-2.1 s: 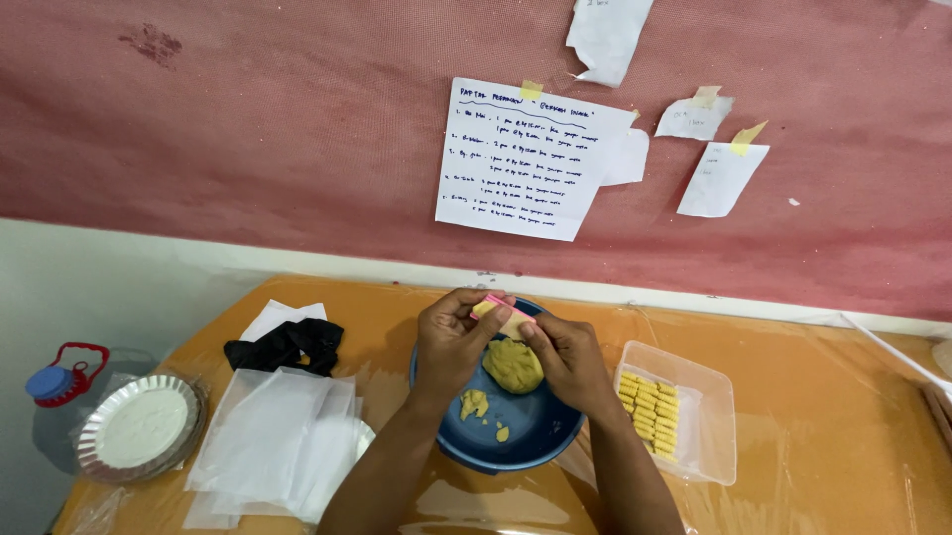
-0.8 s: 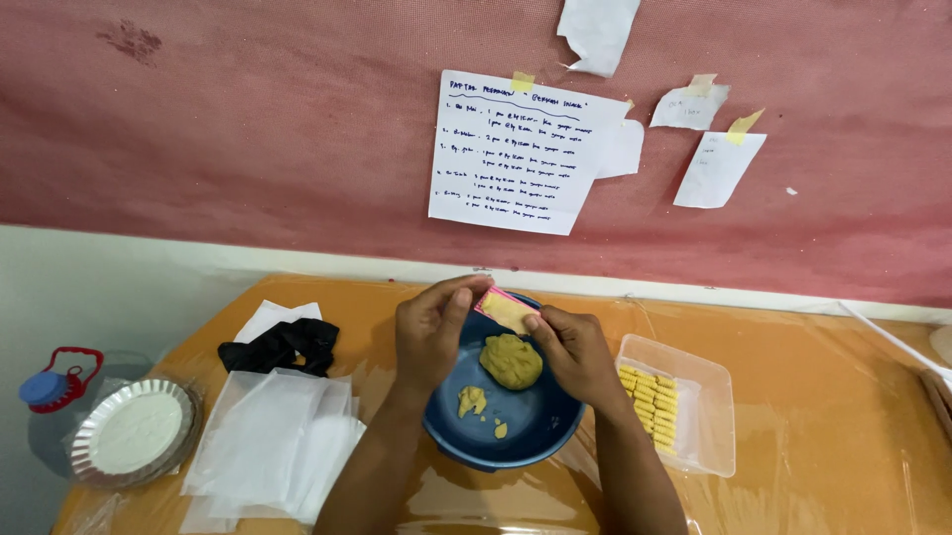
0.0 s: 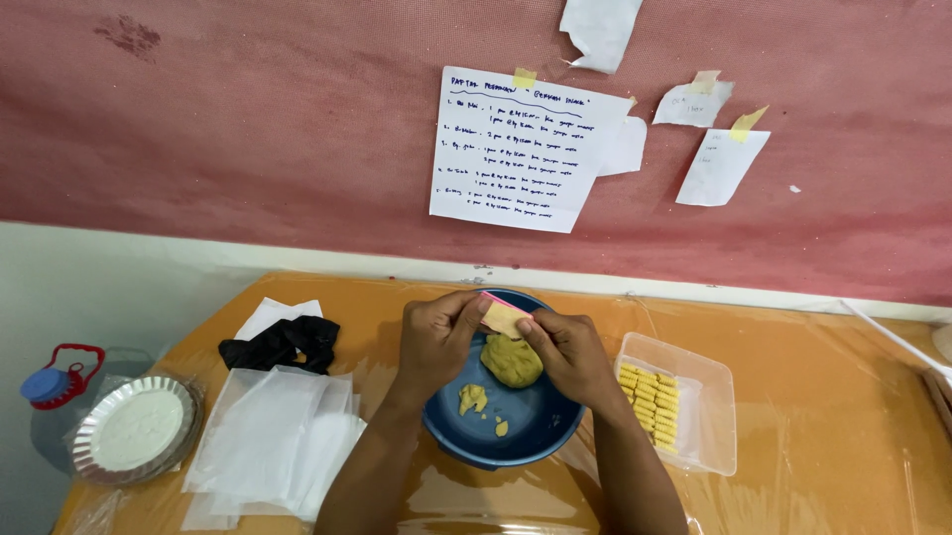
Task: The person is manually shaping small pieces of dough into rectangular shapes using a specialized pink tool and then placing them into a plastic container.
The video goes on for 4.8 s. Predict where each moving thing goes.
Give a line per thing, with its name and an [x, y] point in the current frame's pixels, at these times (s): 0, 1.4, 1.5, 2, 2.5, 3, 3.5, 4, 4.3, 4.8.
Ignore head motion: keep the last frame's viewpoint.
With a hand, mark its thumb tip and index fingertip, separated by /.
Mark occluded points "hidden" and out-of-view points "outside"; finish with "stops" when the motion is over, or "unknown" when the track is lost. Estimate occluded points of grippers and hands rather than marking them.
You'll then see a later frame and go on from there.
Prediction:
pink ridged shaping paddle: [501, 305] [492, 307] [492, 306] [497, 302] [499, 301] [504, 296] [506, 296] [503, 302] [489, 299] [481, 302]
small yellow dough piece: [504, 317] [498, 316] [498, 315] [501, 312] [505, 308] [508, 303] [508, 305] [503, 310] [481, 295] [475, 299]
left hand: [486, 293]/[497, 309] [494, 298]/[496, 306] [495, 301]/[501, 301] [500, 306]/[506, 292] [504, 304]/[498, 285] [493, 294]/[500, 282] [490, 293]/[500, 283] [482, 286]/[492, 281] [452, 280]/[477, 278] [477, 286]/[493, 294]
right hand: [521, 314]/[531, 352] [513, 319]/[526, 354] [514, 319]/[523, 354] [520, 317]/[530, 351] [524, 310]/[533, 347] [531, 309]/[535, 342] [526, 307]/[536, 345] [522, 315]/[517, 344] [528, 316]/[508, 339] [521, 322]/[498, 333]

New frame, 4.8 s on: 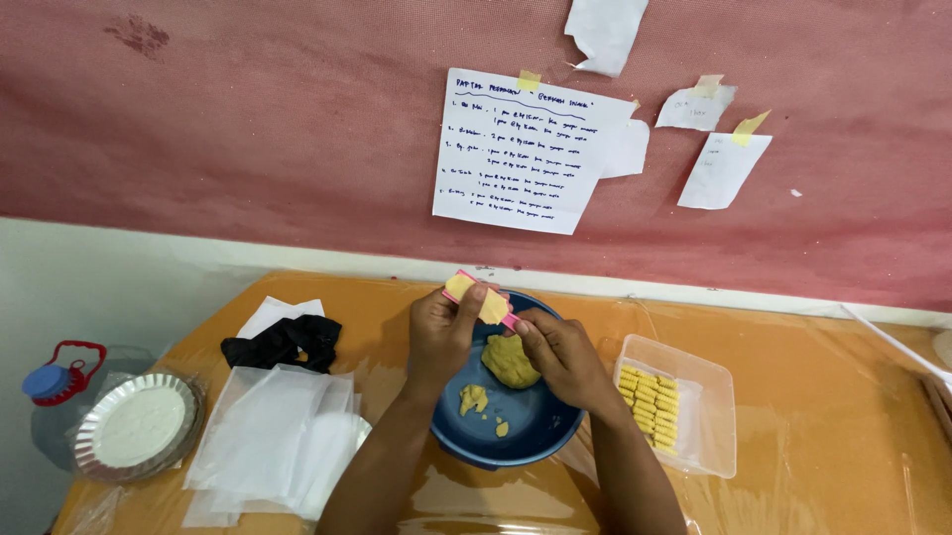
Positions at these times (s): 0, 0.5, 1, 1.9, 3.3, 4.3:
pink ridged shaping paddle: [485, 302] [484, 300] [483, 300] [505, 283] [480, 298] [504, 280]
small yellow dough piece: [479, 299] [476, 296] [476, 298] [501, 278] [471, 293] [495, 262]
left hand: [481, 286]/[497, 295] [498, 295]/[503, 295] [510, 308]/[504, 299] [527, 330]/[459, 240] [506, 311]/[424, 227] [460, 289]/[421, 245]
right hand: [524, 322]/[502, 333] [528, 320]/[502, 326] [529, 319]/[506, 329] [543, 312]/[519, 331] [525, 329]/[494, 329] [534, 323]/[503, 325]

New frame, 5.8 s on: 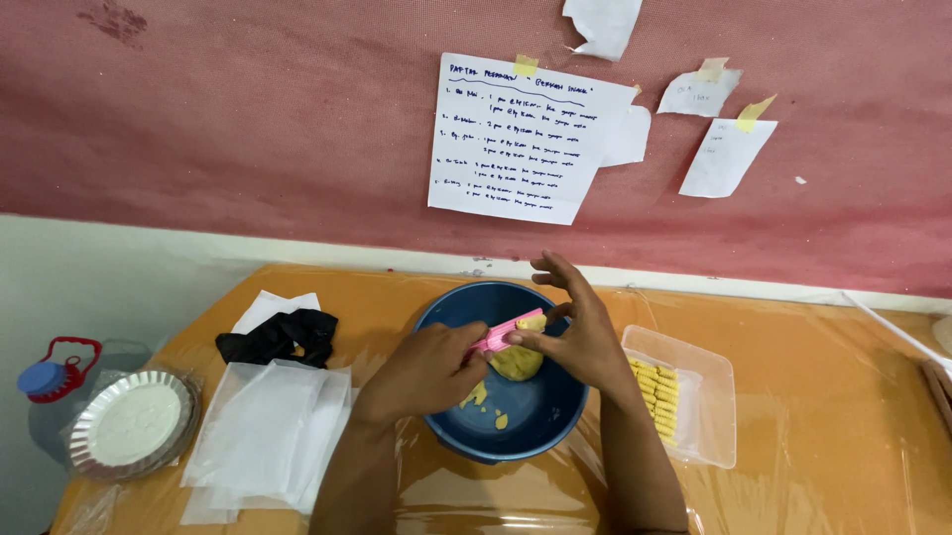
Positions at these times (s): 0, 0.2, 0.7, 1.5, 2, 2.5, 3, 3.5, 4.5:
pink ridged shaping paddle: [507, 331] [506, 331] [502, 318] [507, 360] [516, 368] [522, 349] [518, 346] [515, 344] [484, 283]
small yellow dough piece: [530, 325] [531, 322] [531, 311] [546, 344] [619, 355] hidden hidden hidden [678, 390]
left hand: [479, 354]/[483, 359] [477, 353]/[476, 368] [478, 343]/[467, 359] [472, 381]/[473, 388] [472, 395]/[462, 401] [481, 370]/[480, 382] [476, 367]/[477, 385] [474, 364]/[477, 379] [462, 311]/[465, 329]
right hand: [507, 339]/[545, 250] [525, 327]/[557, 247] [523, 326]/[552, 305] [535, 360]/[550, 334] [620, 358]/[613, 345] [694, 377]/[692, 369] [699, 379]/[693, 376] [696, 376]/[689, 376] [489, 398]/[476, 372]

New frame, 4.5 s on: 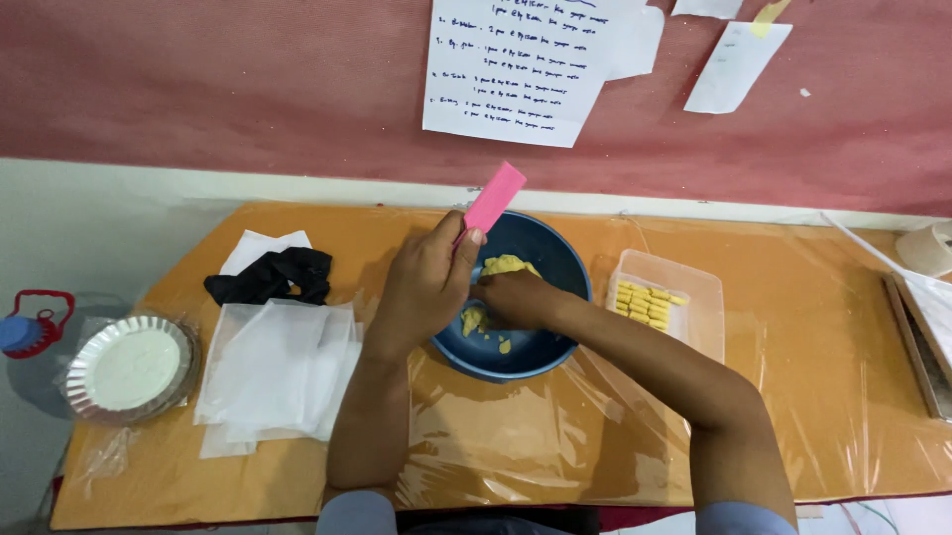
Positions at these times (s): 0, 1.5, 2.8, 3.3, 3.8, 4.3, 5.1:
pink ridged shaping paddle: [494, 199] [495, 238] [469, 231] [490, 216] [497, 226] [501, 229] [515, 236]
small yellow dough piece: [473, 318] [517, 250] [564, 235] [573, 217] [557, 245] [554, 243] [521, 243]
yellow dough scrap: hidden hidden [481, 248] [497, 354] stops
left hand: [473, 229]/[474, 249] [523, 255]/[497, 243] [499, 249]/[483, 230] [504, 267]/[476, 254] [510, 289]/[487, 280] [506, 288]/[489, 279] [542, 294]/[507, 287]
right hand: [489, 324]/[474, 300] [523, 265]/[532, 235] [550, 241]/[566, 235] [573, 239]/[579, 213] [554, 261]/[570, 245] [540, 256]/[551, 235] [509, 254]/[517, 249]

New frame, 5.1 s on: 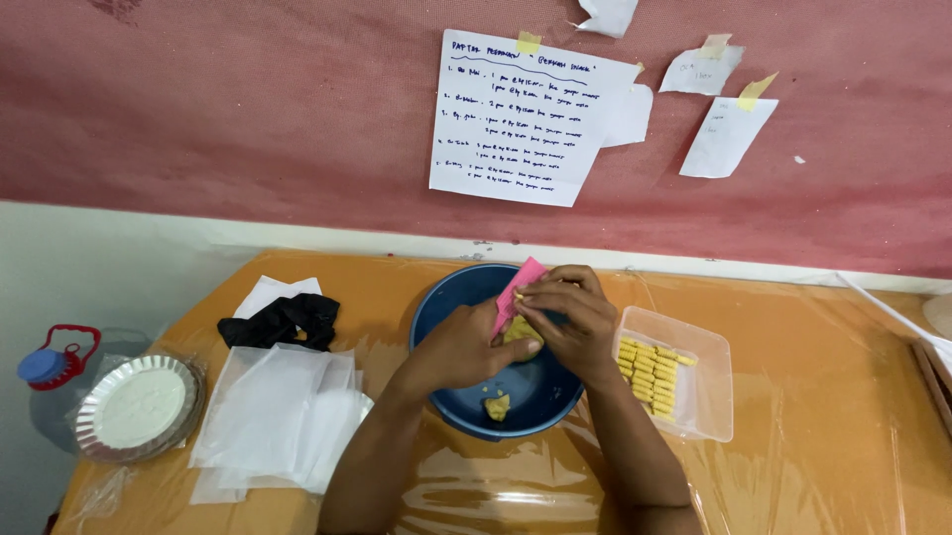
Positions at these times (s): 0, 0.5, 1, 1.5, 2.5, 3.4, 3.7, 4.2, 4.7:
pink ridged shaping paddle: [516, 288] [519, 293] [523, 302] [529, 306] [529, 306] [522, 305] [522, 312] stops
left hand: [541, 346]/[507, 337] [542, 350]/[505, 344] [532, 354]/[497, 351] [536, 356]/[501, 353] [541, 350]/[505, 350] [537, 348]/[500, 348] [531, 362]/[498, 359] stops
right hand: [510, 306]/[518, 301] [525, 295]/[534, 288] [525, 296]/[525, 286] [524, 296]/[529, 310] [539, 287]/[529, 307] [541, 288]/[529, 317] [532, 294]/[523, 329] stops

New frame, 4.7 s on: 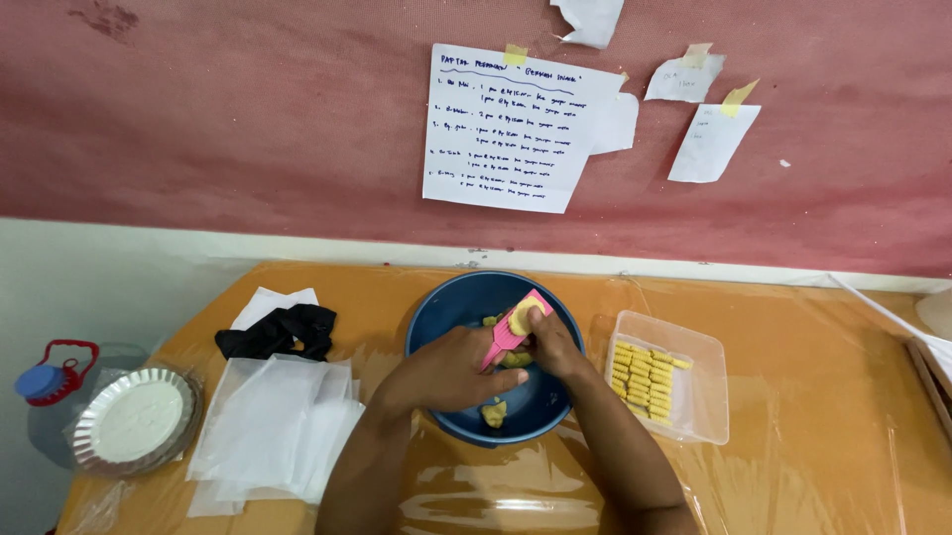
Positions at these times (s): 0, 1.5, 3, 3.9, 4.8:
pink ridged shaping paddle: [516, 322] [523, 319] [548, 300] stops
small yellow dough piece: [524, 315] [532, 311] [551, 297] stops
left hand: [525, 377]/[492, 372] [535, 373]/[515, 349] [508, 312]/[521, 327] [512, 318]/[518, 329] [517, 328]/[518, 329]
right hand: [528, 304]/[520, 337] [504, 308]/[515, 338] [551, 296]/[533, 324] [531, 296]/[531, 323] [526, 302]/[529, 321]

